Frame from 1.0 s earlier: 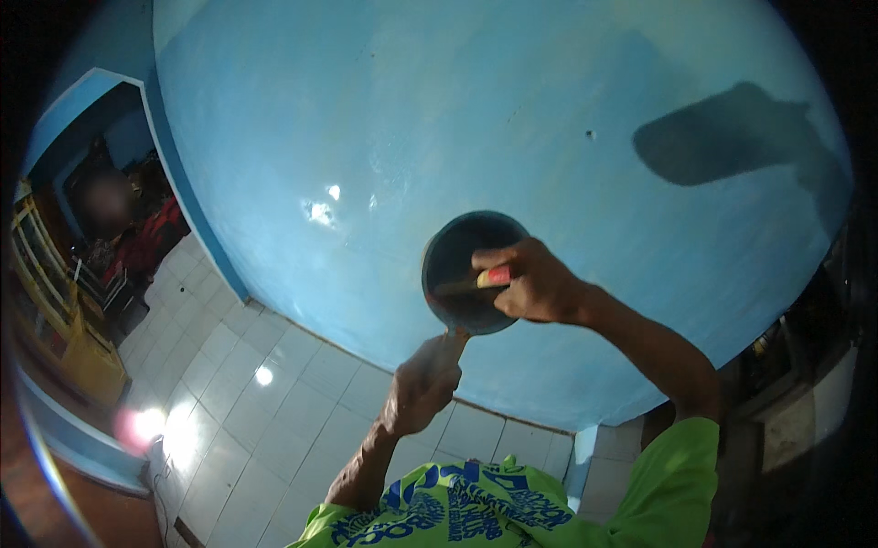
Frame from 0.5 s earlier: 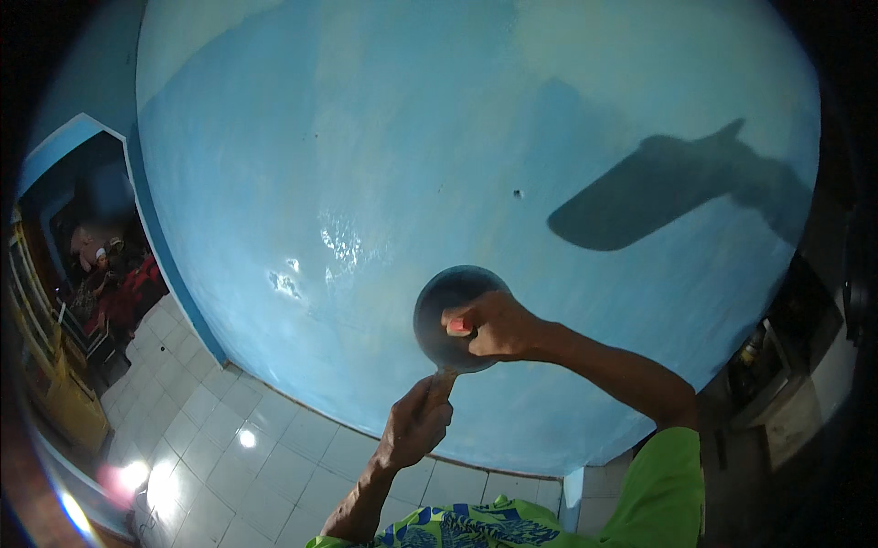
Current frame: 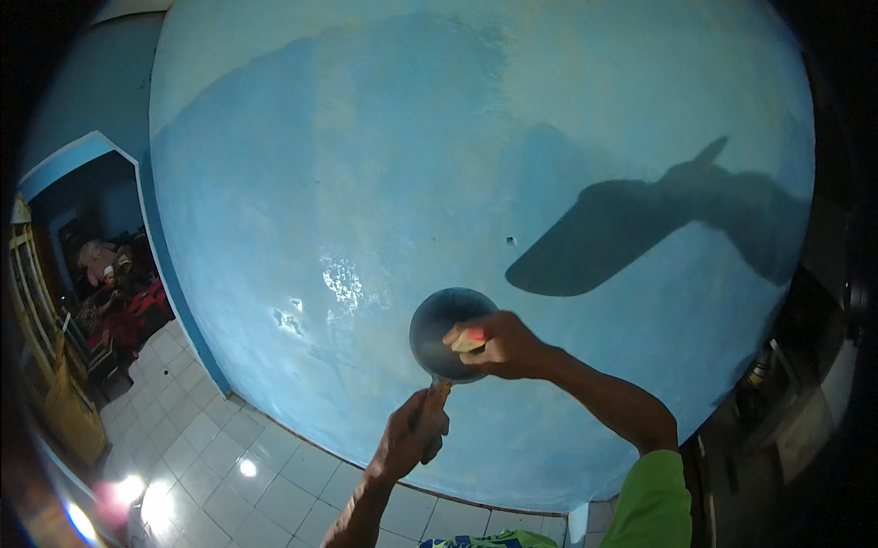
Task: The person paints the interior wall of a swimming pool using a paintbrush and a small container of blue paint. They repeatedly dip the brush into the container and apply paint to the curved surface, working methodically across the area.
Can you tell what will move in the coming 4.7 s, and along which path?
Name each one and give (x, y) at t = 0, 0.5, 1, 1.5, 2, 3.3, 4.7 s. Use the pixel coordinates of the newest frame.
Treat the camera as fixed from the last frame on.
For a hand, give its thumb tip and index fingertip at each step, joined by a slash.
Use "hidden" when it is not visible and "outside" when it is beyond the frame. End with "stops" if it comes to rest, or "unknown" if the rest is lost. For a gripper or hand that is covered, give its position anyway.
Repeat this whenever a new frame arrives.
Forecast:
yellow paint dipper with handle: (453, 336) (478, 206) (434, 260) (398, 293) (389, 304) (418, 314) (442, 320)
paintbrush with red-tipped wooden handle: (466, 340) (528, 40) (614, 35) (401, 9) (547, 1) (503, 102) (551, 65)
left hand: (441, 409)/(443, 398) (422, 227)/(447, 249) (386, 289)/(409, 307) (349, 332)/(373, 335) (339, 343)/(364, 343) (370, 352)/(392, 358) (397, 356)/(415, 360)
right hand: (460, 356)/(456, 343) (514, 44)/(522, 32) (602, 31)/(615, 32) (409, 18)/(411, 8) (538, 11)/(539, 4) (505, 112)/(488, 100) (535, 76)/(542, 67)

